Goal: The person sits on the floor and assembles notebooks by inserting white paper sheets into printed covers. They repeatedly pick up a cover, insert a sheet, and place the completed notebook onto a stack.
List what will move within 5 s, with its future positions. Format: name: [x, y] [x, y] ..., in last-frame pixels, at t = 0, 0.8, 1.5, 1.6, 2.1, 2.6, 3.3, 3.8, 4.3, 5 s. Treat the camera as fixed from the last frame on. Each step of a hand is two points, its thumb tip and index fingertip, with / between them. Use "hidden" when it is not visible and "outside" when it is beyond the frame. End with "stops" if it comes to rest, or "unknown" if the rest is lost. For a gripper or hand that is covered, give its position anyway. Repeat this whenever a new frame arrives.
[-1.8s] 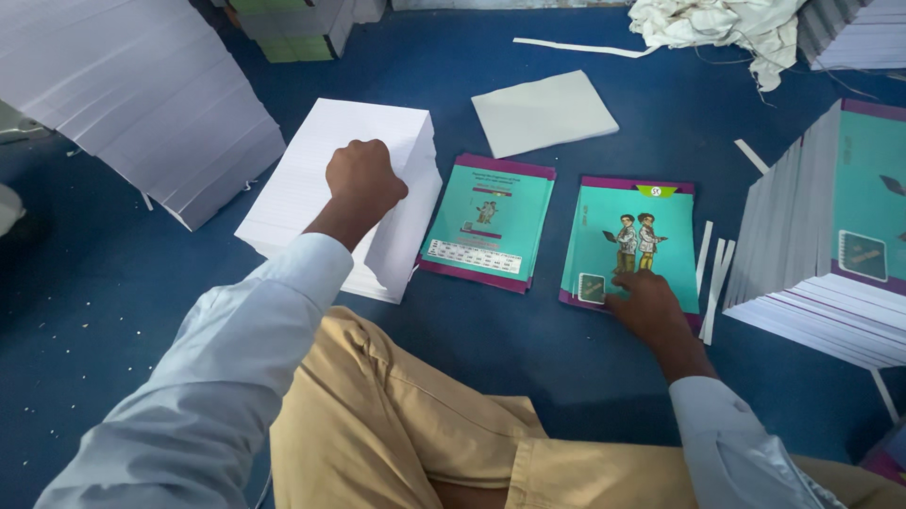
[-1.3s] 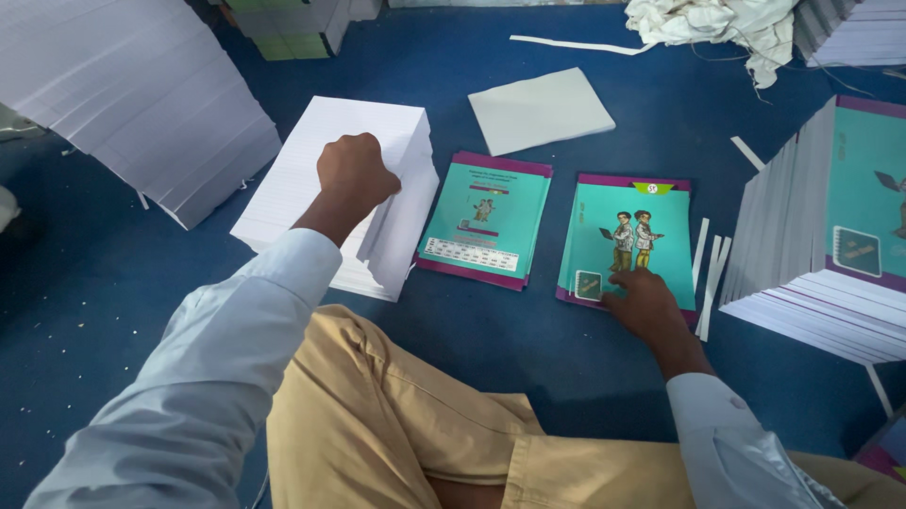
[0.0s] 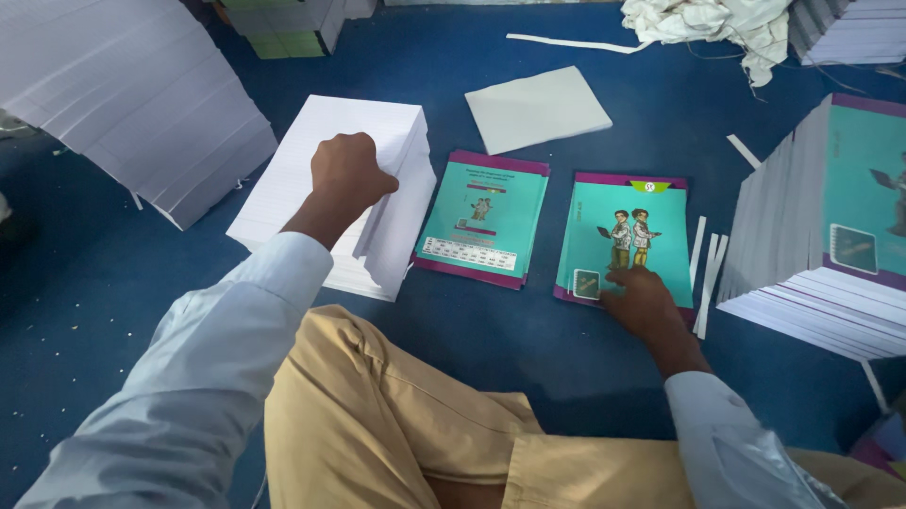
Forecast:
bundle of white lined paper: [328, 175] [330, 174] [332, 174] [330, 175] [341, 171] [336, 168] [339, 168] [377, 122] [497, 148] [576, 248]
left hand: [388, 187]/[367, 173] [398, 185]/[390, 174] [416, 176]/[396, 165] [416, 178]/[390, 166] [363, 206]/[384, 227] [310, 215]/[354, 223] [327, 214]/[330, 209] [358, 177]/[364, 164] [451, 180]/[451, 165] [511, 230]/[529, 219]
right hand: [602, 297]/[610, 279] [437, 152]/[434, 167] [411, 144]/[399, 171] [409, 142]/[398, 171] [390, 176]/[396, 173] [388, 168]/[391, 171] [397, 172]/[399, 170] [479, 140]/[481, 143] [666, 117]/[675, 120] [609, 225]/[606, 191]

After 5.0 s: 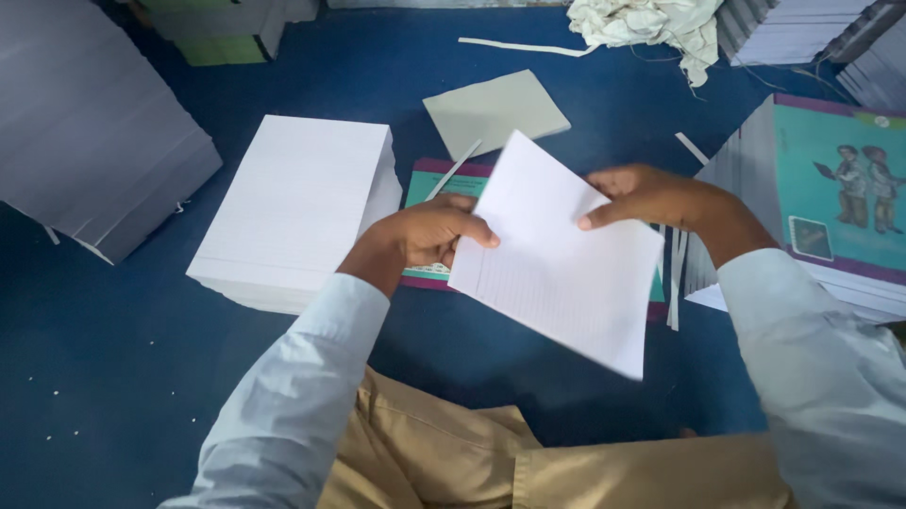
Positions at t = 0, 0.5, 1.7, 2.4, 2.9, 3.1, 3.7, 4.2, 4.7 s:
bundle of white lined paper: [558, 254] [578, 305] [530, 218] [512, 248] [508, 235] [498, 226] [490, 215] [484, 212] [498, 225]
left hand: [492, 241]/[505, 227] [494, 251]/[516, 249] [486, 259]/[483, 251] [474, 278]/[473, 267] [469, 270]/[465, 253] [462, 261]/[458, 245] [459, 252]/[455, 242] [454, 249]/[451, 239] [466, 259]/[460, 246]
right hand: [585, 229]/[577, 194] [602, 266]/[591, 257] [562, 216]/[570, 200] [540, 240]/[546, 235] [568, 227]/[566, 245] [564, 272]/[588, 253] [571, 302]/[570, 295] [577, 294]/[587, 299] [614, 263]/[616, 261]

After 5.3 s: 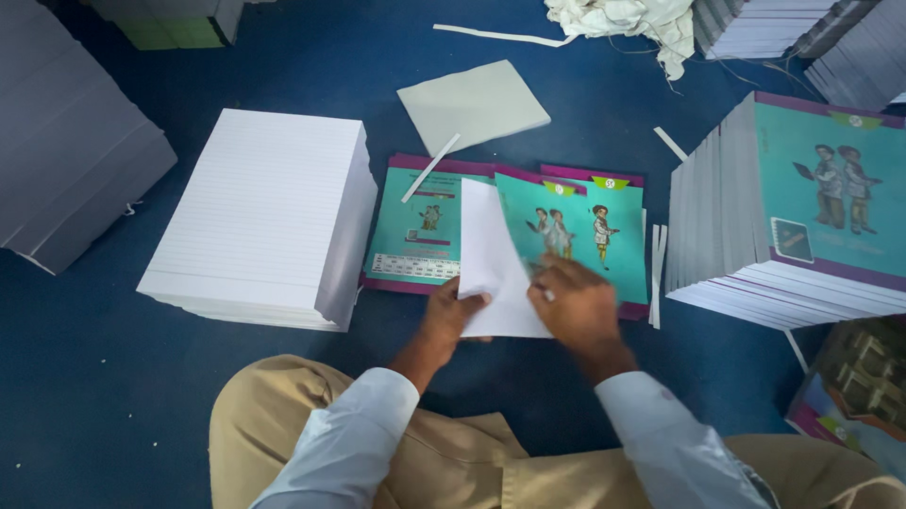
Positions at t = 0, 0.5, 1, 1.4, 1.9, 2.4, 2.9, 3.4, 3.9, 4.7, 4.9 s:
bundle of white lined paper: [510, 262] [518, 270] [520, 272] [520, 272] [520, 273] [520, 272] [520, 269] [524, 264] [534, 261] [560, 243] [564, 241]
teal front cover with two cartoon students: [549, 240] [527, 262] [515, 266] [511, 268] [511, 270] [510, 270] [511, 270] [520, 265] [536, 257] [580, 217] [585, 209]
narrow white paper strip: [430, 168] [430, 168] [430, 168] [430, 168] [430, 168] [430, 168] [430, 168] [430, 168] [430, 168] [430, 168] [449, 150]
left hand: [489, 293]/[490, 281] [489, 298]/[490, 288] [462, 273]/[484, 286] [460, 275]/[485, 285] [460, 277]/[487, 288] [481, 281]/[488, 286] [488, 290]/[494, 284] [485, 284]/[490, 275] [490, 285]/[494, 276] [440, 211]/[430, 200] [443, 205]/[421, 188]
right hand: [533, 283]/[539, 277] [494, 313]/[501, 302] [487, 324]/[492, 310] [482, 327]/[488, 316] [481, 331]/[485, 317] [467, 348]/[481, 322] [517, 284]/[520, 285] [566, 276]/[573, 292] [569, 272]/[567, 277] [588, 265]/[589, 254] [590, 263]/[594, 259]

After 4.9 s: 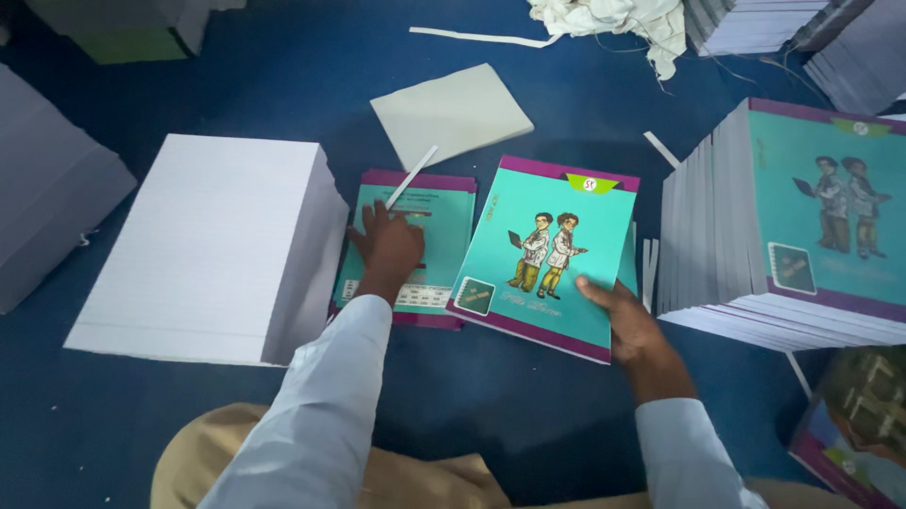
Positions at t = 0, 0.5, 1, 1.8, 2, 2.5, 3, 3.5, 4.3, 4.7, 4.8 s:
bundle of white lined paper: [549, 257] [553, 257] [556, 254] [564, 248] [563, 248] [559, 247] [568, 244] [572, 241] [505, 284] stops
teal front cover with two cartoon students: [549, 256] [553, 255] [556, 253] [564, 246] [563, 246] [559, 246] [567, 242] [572, 240] [504, 282] stops
teal back cover with printed table: [406, 246] [406, 246] [406, 246] [408, 247] [406, 247] [395, 226] [454, 161] [468, 246] [486, 292] stops
narrow white paper strip: [411, 177] [437, 188] [436, 178] [498, 185] stops
left hand: [420, 223]/[398, 204] [426, 250]/[414, 223] [423, 228]/[418, 201] [453, 256]/[442, 238] [466, 263]/[441, 247] [434, 214]/[431, 219] [433, 162]/[420, 133] [421, 236]/[422, 217] [435, 264]/[443, 246] [438, 256]/[445, 255] [448, 260]/[451, 251]
right hand: [576, 283]/[583, 274] [579, 280]/[584, 271] [582, 280]/[586, 267] [594, 275]/[588, 265] [594, 275]/[588, 266] [593, 275]/[583, 263] [600, 272]/[591, 259] [605, 274]/[591, 258] [538, 297]/[536, 284] stops

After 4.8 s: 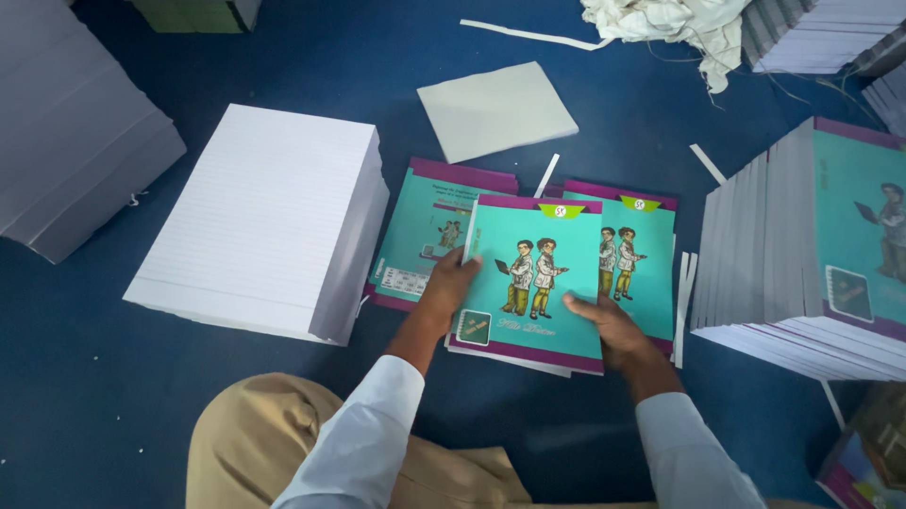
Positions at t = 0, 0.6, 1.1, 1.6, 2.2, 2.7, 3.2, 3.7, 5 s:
bundle of white lined paper: [531, 283] [530, 284] [525, 288] [526, 288] [525, 289] [526, 296] [526, 303] [527, 305] [527, 296]
teal front cover with two cartoon students: [531, 281] [530, 283] [525, 287] [526, 287] [526, 288] [526, 295] [526, 302] [527, 304] [527, 295]
clear plastic cover sheet: [497, 110] [497, 110] [497, 110] [497, 110] [497, 110] [497, 110] [497, 110] [498, 109] [532, 189]
left hand: [483, 254]/[485, 246] [486, 260]/[486, 245] [488, 261]/[484, 243] [490, 257]/[490, 250] [492, 270]/[492, 261] [492, 276]/[492, 266] [490, 282]/[490, 277] [491, 288]/[489, 285] [492, 275]/[494, 271]
right hand: [562, 297]/[566, 289] [559, 294]/[564, 290] [551, 307]/[579, 305] [550, 307]/[592, 300] [562, 286]/[599, 292] [550, 188]/[582, 176] [524, 152]/[571, 126] [512, 150]/[567, 112] [592, 150]/[592, 158]

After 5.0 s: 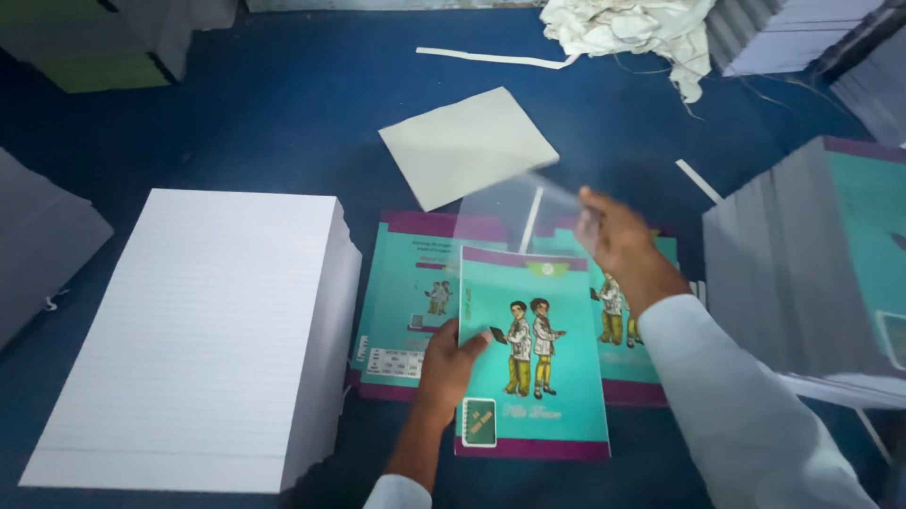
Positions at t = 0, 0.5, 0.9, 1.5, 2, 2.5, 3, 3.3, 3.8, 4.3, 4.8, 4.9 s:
bundle of white lined paper: [529, 351] [527, 343] [526, 344] [526, 344] [524, 344] [525, 341] [533, 325] [535, 287] [556, 266] [562, 277] stops
teal front cover with two cartoon students: [529, 349] [527, 342] [526, 342] [526, 342] [524, 342] [525, 341] [533, 325] [535, 293] [549, 282] [554, 295] stops
clear plastic cover sheet: [521, 233] [549, 326] [545, 349] [532, 350] [526, 347] [528, 346] [539, 332] [541, 303] [555, 291] [561, 305] stops
left hand: [488, 333]/[489, 324] [486, 329]/[486, 317] [485, 329]/[486, 320] [479, 326]/[483, 318] [471, 327]/[478, 319] [495, 334]/[486, 315] [498, 325]/[488, 297] [495, 306]/[484, 272] [495, 297]/[476, 264] [502, 303]/[474, 264] [502, 306]/[478, 273] [503, 306]/[477, 273]
right hand: [577, 180]/[578, 188] [604, 291]/[595, 278] [587, 322]/[582, 304] [573, 323]/[569, 303] [567, 329]/[578, 291] [565, 328]/[589, 294] [582, 328]/[572, 313] [583, 313]/[577, 280] [586, 308]/[601, 271] [595, 307]/[601, 277] stops

